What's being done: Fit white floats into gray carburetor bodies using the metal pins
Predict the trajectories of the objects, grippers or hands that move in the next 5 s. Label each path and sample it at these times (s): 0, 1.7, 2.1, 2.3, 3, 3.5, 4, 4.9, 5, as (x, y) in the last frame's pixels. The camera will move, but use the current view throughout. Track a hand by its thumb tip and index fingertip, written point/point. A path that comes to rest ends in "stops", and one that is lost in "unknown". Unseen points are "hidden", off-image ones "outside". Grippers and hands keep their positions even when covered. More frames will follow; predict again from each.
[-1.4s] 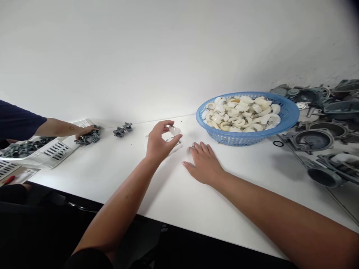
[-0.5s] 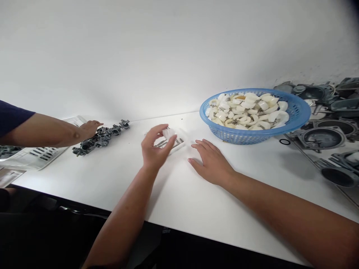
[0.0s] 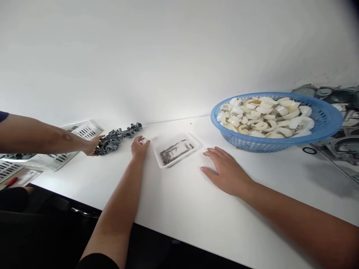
gray carburetor body: hidden (113, 145) (113, 145) (115, 147) (119, 147) (128, 140) (208, 153) (215, 162) (219, 161)
left hand: (148, 138)/(142, 135) (120, 146)/(111, 147) (126, 146)/(111, 147) (124, 148)/(111, 147) (125, 150)/(122, 146) (130, 145)/(134, 143) (200, 158)/(211, 160) (202, 166)/(210, 165) (205, 171)/(210, 166)
right hand: (203, 167)/(204, 154) (203, 165)/(206, 147) (203, 166)/(207, 147) (202, 166)/(210, 143) (202, 167)/(214, 142) (201, 169)/(212, 142) (202, 168)/(208, 139) (215, 167)/(212, 154) (216, 167)/(212, 154)

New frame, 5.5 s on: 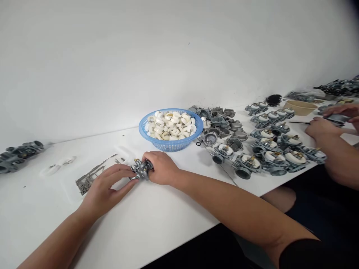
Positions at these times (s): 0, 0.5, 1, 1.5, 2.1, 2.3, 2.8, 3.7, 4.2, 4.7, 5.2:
gray carburetor body: (141, 169) (134, 171) (135, 173) (136, 173) (135, 173) (135, 173) (130, 177) (124, 182) (129, 178) stops
white plastic float: hidden hidden hidden hidden hidden hidden (124, 161) (125, 169) (129, 167) (130, 168) (133, 167)
left hand: (134, 180)/(136, 175) (136, 180)/(131, 161) (139, 185)/(132, 173) (138, 185)/(132, 175) (138, 182)/(132, 173) (138, 182)/(133, 173) (136, 192)/(126, 175) (116, 172)/(123, 166) (134, 180)/(129, 154) (139, 182)/(134, 157) (136, 178)/(135, 160)
right hand: (152, 171)/(143, 165) (148, 171)/(142, 168) (151, 170)/(136, 162) (156, 138)/(166, 137) (157, 146)/(169, 142) (156, 145)/(161, 127) (138, 174)/(125, 167) (134, 172)/(123, 165) (138, 164)/(133, 165) (138, 171)/(133, 173) (137, 174)/(134, 162)

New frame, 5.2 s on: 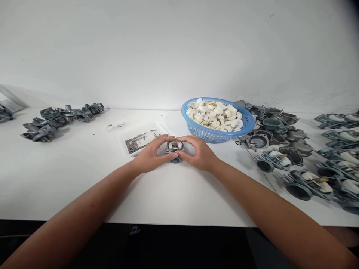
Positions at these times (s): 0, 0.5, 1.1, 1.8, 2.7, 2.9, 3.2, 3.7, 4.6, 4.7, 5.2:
left hand: (177, 155)/(175, 139) (177, 155)/(174, 140) (176, 156)/(177, 142) (175, 155)/(174, 143) stops
right hand: (177, 152)/(176, 141) (177, 151)/(176, 140) (179, 156)/(177, 143) (176, 162)/(175, 143) (174, 168)/(175, 145) (178, 154)/(179, 145) (186, 132)/(187, 140) (149, 137)/(152, 136) (147, 128)/(149, 126) (151, 121)/(156, 123) (200, 146)/(192, 145)

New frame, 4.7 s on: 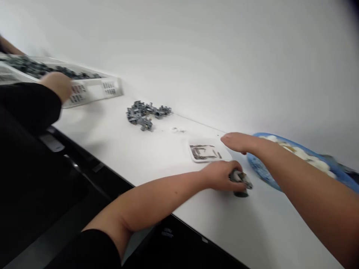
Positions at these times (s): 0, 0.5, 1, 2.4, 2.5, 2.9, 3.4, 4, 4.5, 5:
gray carburetor body: (240, 183) (241, 184) (256, 190) (253, 192) (253, 192) (253, 193) (254, 194) (256, 196) (253, 194) (253, 193)
white plastic float: (240, 176) (242, 178) (255, 183) (256, 185) (256, 185) (256, 186) (256, 187) (256, 188) (254, 186) (254, 185)
thin metal pin: hidden (282, 190) (276, 189) (272, 197) (271, 197) (270, 198) (268, 197) (265, 196) stops
left hand: (248, 191)/(241, 174) (248, 187)/(242, 174) (263, 193)/(253, 180) (261, 195)/(254, 180) (262, 196)/(254, 180) (264, 197)/(256, 181) (266, 200)/(255, 181) (268, 203)/(256, 181) (266, 200)/(253, 180) (265, 198)/(254, 179)
right hand: (222, 142)/(229, 147) (292, 195)/(277, 188) (283, 194)/(272, 186) (275, 200)/(270, 199) (275, 200)/(269, 198) (274, 200)/(269, 199) (273, 200)/(270, 197) (270, 198)/(265, 196) stops

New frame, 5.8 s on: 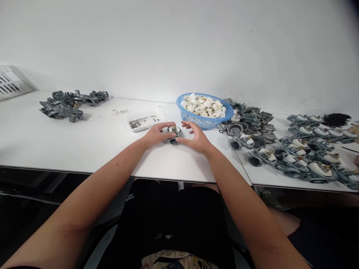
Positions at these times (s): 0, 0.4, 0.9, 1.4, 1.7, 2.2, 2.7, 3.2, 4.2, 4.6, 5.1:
right hand: (176, 139)/(180, 122) (175, 144)/(179, 124) (175, 145)/(179, 127) stops

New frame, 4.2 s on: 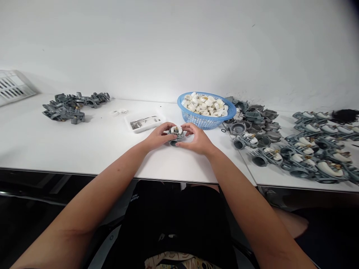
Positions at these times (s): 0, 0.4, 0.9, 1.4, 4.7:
gray carburetor body: (177, 135) (176, 136) (176, 136) (179, 138) (318, 141)
white plastic float: (176, 130) (176, 131) (176, 132) (179, 133) (327, 137)
left hand: (177, 136)/(177, 129) (175, 136)/(176, 126) (177, 139)/(178, 128) (179, 138)/(175, 125) (178, 135)/(180, 137)
right hand: (177, 146)/(181, 128) (177, 145)/(181, 129) (176, 146)/(181, 130) (175, 147)/(179, 133) (305, 141)/(325, 131)

